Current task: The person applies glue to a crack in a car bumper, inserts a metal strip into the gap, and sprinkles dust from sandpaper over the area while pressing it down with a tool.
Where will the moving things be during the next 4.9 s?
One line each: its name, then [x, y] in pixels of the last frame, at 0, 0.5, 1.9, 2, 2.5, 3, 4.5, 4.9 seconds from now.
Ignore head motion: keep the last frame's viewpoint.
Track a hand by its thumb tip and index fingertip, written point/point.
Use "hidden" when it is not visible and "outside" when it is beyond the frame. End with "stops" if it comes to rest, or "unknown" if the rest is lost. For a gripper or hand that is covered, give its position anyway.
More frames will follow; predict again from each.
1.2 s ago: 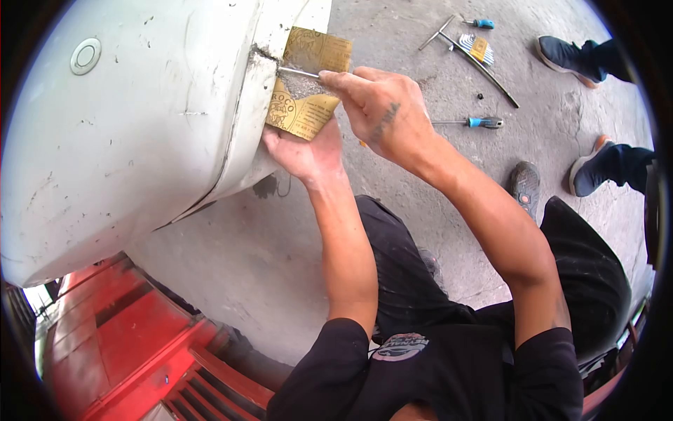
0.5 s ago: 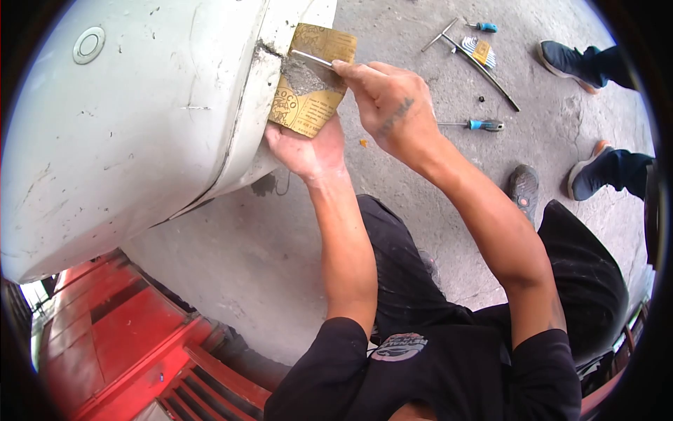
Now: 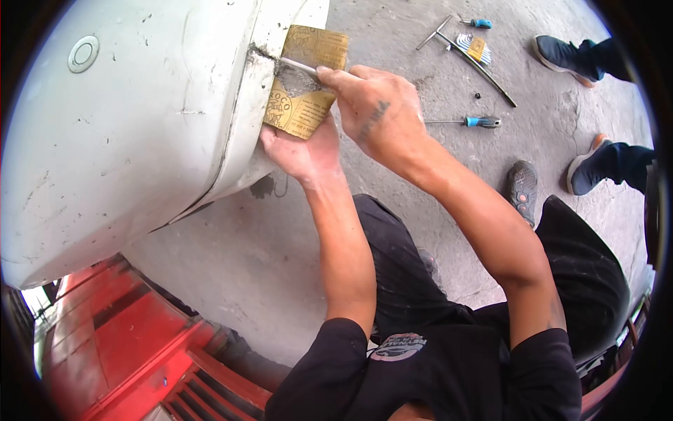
yellow sandpaper sheet with dust: [305, 82] [304, 83] [303, 84] [302, 84] [303, 84] [309, 81] [341, 163] [335, 166]
thin silver metal tool: [305, 68] [303, 67] [305, 63] [298, 75] [296, 65] [352, 35] [319, 78] [328, 45]
left hand: [261, 108]/[271, 70] [260, 109]/[270, 73] [260, 111]/[273, 73] [259, 111]/[273, 72] [259, 108]/[272, 69] [259, 111]/[268, 68] [295, 175]/[317, 141] [294, 181]/[312, 147]
right hand: [341, 96]/[326, 75] [341, 108]/[325, 80] [337, 95]/[329, 74] [336, 98]/[326, 77] [336, 90]/[318, 64] [360, 65]/[358, 46] [348, 86]/[334, 73] [345, 67]/[331, 57]

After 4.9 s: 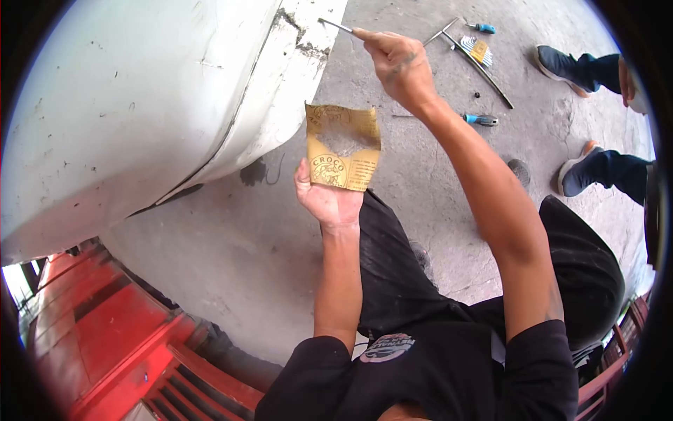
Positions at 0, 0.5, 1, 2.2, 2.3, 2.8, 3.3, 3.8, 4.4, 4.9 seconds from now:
yellow sandpaper sheet with dust: [343, 146] [352, 125] [374, 90] [370, 28] [362, 28] [352, 27] [346, 27] [340, 29] [336, 24] [335, 18]
thin silver metal tool: [345, 28] [420, 116] hidden hidden hidden hidden [323, 111] stops
left hand: [300, 158]/[320, 126] [305, 137]/[324, 104] [324, 99]/[340, 67] unknown
right hand: [363, 50]/[349, 38] [426, 121]/[424, 112] [406, 88]/[392, 89] [405, 26]/[377, 21] [399, 25]/[373, 22] [388, 33]/[365, 22] [377, 31]/[356, 20] [367, 28]/[349, 17] [365, 24]/[346, 12] [363, 14]/[350, 6]

